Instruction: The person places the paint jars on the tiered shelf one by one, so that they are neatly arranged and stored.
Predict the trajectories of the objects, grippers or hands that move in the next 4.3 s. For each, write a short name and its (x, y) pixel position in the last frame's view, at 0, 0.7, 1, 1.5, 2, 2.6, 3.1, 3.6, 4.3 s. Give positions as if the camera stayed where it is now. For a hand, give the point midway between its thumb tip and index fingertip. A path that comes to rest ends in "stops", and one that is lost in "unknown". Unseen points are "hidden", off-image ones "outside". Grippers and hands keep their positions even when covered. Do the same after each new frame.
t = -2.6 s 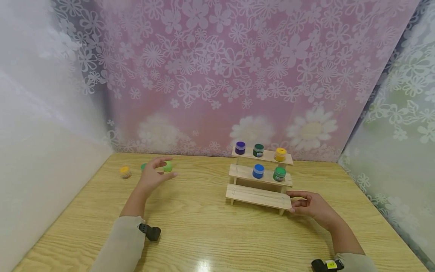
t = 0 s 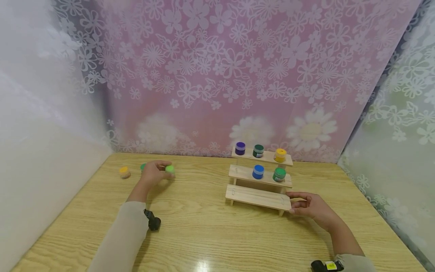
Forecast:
lime green paint jar: (171, 172) (174, 171) (177, 172) (181, 174) (189, 174) (201, 174) (214, 175) (226, 175) (236, 172)
left hand: (178, 169) (183, 170) (185, 171) (189, 172) (197, 173) (209, 174) (222, 175) (233, 174) (243, 171)

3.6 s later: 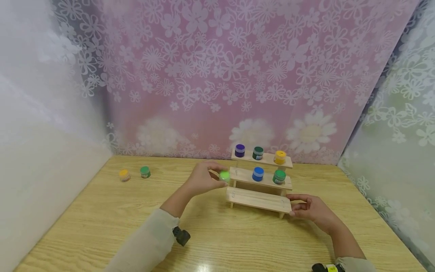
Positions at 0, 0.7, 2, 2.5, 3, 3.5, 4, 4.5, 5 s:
lime green paint jar: (225, 177) (235, 174) stops
left hand: (232, 176) (243, 174) (237, 172) (229, 173) (214, 170) (201, 171) (187, 169) (176, 167) (166, 166)

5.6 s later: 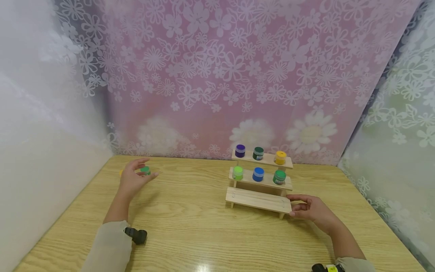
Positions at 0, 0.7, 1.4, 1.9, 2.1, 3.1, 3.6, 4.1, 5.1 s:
green paint jar: (145, 172) (145, 172) (151, 174) (154, 174) (156, 174) (164, 173) (170, 174) (177, 174) (195, 181)
left hand: (160, 165) (157, 167) (158, 172) (163, 172) (164, 172) (173, 171) (179, 173) (186, 174) (204, 181)

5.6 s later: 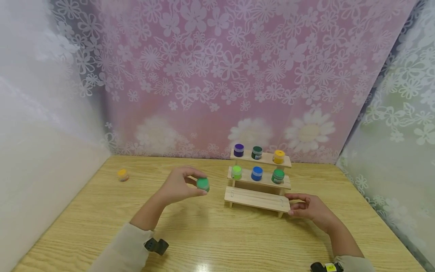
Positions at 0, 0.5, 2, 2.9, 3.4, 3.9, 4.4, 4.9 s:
green paint jar: (203, 184) (214, 189) (257, 203) (270, 200) (274, 200) stops
left hand: (212, 184) (223, 189) (266, 204) (279, 200) (282, 199) (282, 198) (274, 198) (268, 203)

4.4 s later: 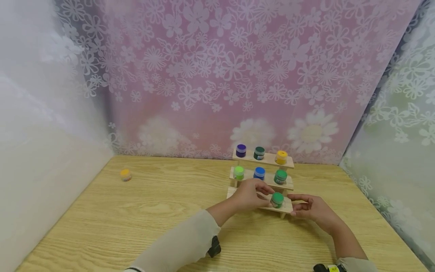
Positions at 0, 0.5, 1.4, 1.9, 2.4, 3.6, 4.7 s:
left hand: (277, 198) (271, 203) (256, 201) (244, 198) (226, 192) (179, 176) (145, 171)

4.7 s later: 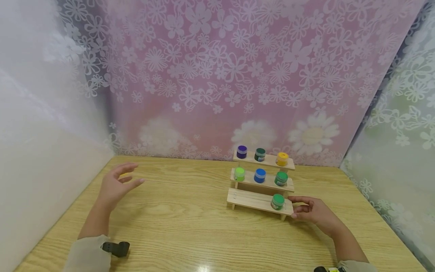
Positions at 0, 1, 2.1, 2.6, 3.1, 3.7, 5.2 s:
yellow paint jar: (126, 176) (126, 176) (126, 176) (128, 178) (132, 177) (139, 172) (163, 176)
left hand: (146, 172) (134, 172) (136, 174) (137, 176) (141, 173) (149, 170) (173, 174)

